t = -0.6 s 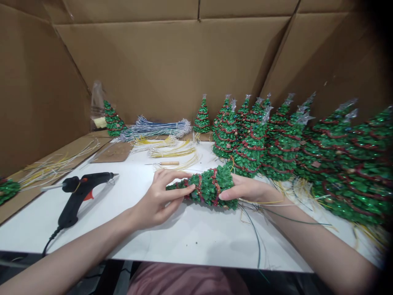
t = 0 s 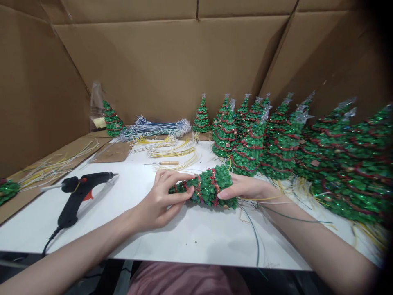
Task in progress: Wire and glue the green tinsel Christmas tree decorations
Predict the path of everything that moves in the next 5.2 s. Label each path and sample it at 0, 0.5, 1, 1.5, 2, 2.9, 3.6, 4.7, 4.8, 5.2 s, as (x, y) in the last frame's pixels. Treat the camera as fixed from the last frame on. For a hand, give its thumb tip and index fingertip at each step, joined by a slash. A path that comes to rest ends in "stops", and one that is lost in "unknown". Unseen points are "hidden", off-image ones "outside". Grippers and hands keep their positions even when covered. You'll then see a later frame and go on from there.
left hand: (182, 198)/(198, 194) (179, 194)/(196, 189) (180, 197)/(197, 192) (181, 197)/(197, 194) (177, 193)/(195, 187) (180, 197)/(198, 191) (179, 197)/(197, 191) (179, 197)/(198, 191) (179, 197)/(197, 191) (181, 197)/(198, 194)
right hand: (221, 199)/(204, 188) (219, 198)/(199, 185) (219, 198)/(199, 186) (218, 198)/(199, 187) (218, 198)/(197, 183) (217, 198)/(199, 187) stops

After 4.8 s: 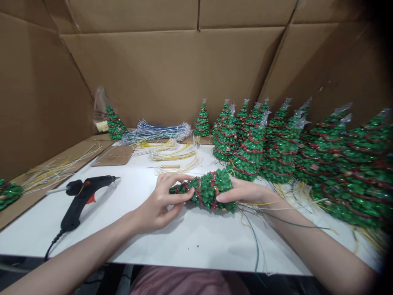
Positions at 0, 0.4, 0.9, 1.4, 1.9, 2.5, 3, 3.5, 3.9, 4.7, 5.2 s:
left hand: (181, 201)/(199, 194) (183, 201)/(200, 197) (181, 200)/(199, 196) (177, 174)/(186, 168) (181, 171)/(180, 172) (171, 151)/(171, 153) (159, 141)/(160, 142) (166, 148)/(169, 148) (160, 160)/(167, 159) (161, 162)/(166, 158) (164, 161)/(164, 162)
right hand: (218, 201)/(201, 188) (218, 201)/(202, 189) (218, 201)/(205, 191) (219, 204)/(199, 186) (219, 203)/(201, 187) (219, 202)/(209, 192) (219, 202)/(214, 193) (219, 203)/(212, 194) (220, 202)/(211, 193) (219, 202)/(214, 194) (219, 201)/(216, 195)

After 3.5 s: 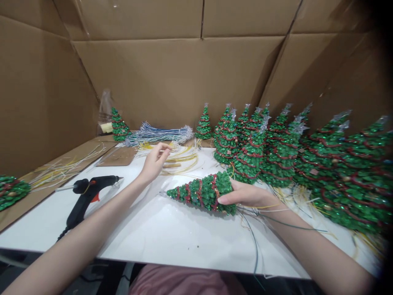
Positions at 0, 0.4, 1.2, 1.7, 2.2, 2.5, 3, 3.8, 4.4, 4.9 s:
thin yellow and white wire: hidden hidden hidden (169, 166) (166, 164) (165, 161) (163, 152) (172, 153) (182, 159) (183, 162)
left hand: (169, 150)/(171, 150) (163, 162)/(169, 160) (163, 163)/(168, 160) (166, 163)/(166, 164) (164, 163)/(164, 163) (163, 159)/(162, 159) (160, 149)/(161, 151) (166, 151)/(171, 154) (175, 157)/(180, 158) (174, 158)/(178, 165)
right hand: (219, 204)/(212, 196) (220, 203)/(212, 195) (220, 203)/(214, 196) (219, 202)/(216, 197) (221, 201)/(216, 198) (225, 199)/(238, 193) (251, 174)/(239, 177) (175, 157)/(175, 158) (184, 163)/(189, 165) (188, 166)/(192, 168)

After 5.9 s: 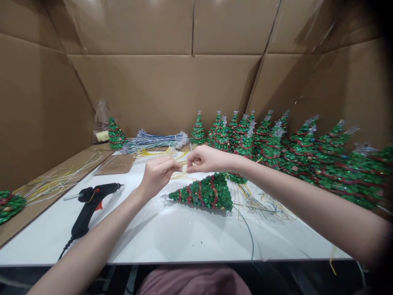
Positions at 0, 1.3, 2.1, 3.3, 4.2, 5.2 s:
thin yellow and white wire: (185, 168) (204, 161) (185, 161) (192, 169) (202, 176) (196, 178)
left hand: (179, 166)/(182, 170) (168, 157)/(176, 145) (181, 164)/(183, 165) (185, 169)/(185, 172) (198, 191)/(198, 180) (191, 177)/(188, 181)
right hand: (189, 172)/(193, 173) (207, 161)/(209, 164) (186, 162)/(189, 165) (197, 169)/(202, 171) (214, 165)/(211, 178) (219, 172)/(223, 185)

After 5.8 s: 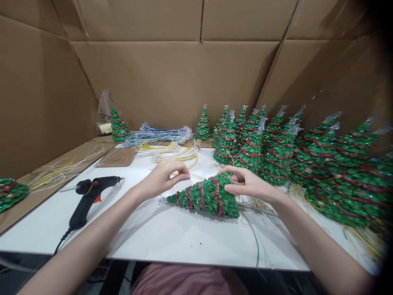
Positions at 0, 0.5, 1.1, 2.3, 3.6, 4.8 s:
right hand: (222, 186)/(219, 177) (226, 203)/(218, 172) (230, 208)/(217, 171) (230, 197)/(219, 175) (231, 161)/(238, 169) (222, 170)/(238, 184)

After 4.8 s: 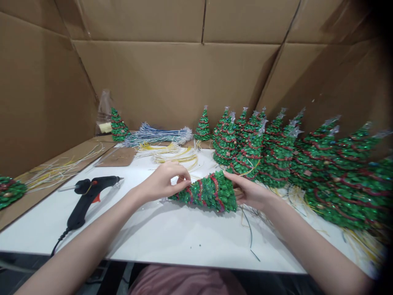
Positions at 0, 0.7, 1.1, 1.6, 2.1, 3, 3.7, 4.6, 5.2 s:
right hand: (222, 172)/(238, 186) (221, 189)/(230, 188) (223, 197)/(225, 191) (223, 187)/(227, 189) (222, 174)/(237, 188) (221, 194)/(233, 190) (226, 212)/(232, 201) (223, 195)/(231, 196) (222, 203)/(224, 197)

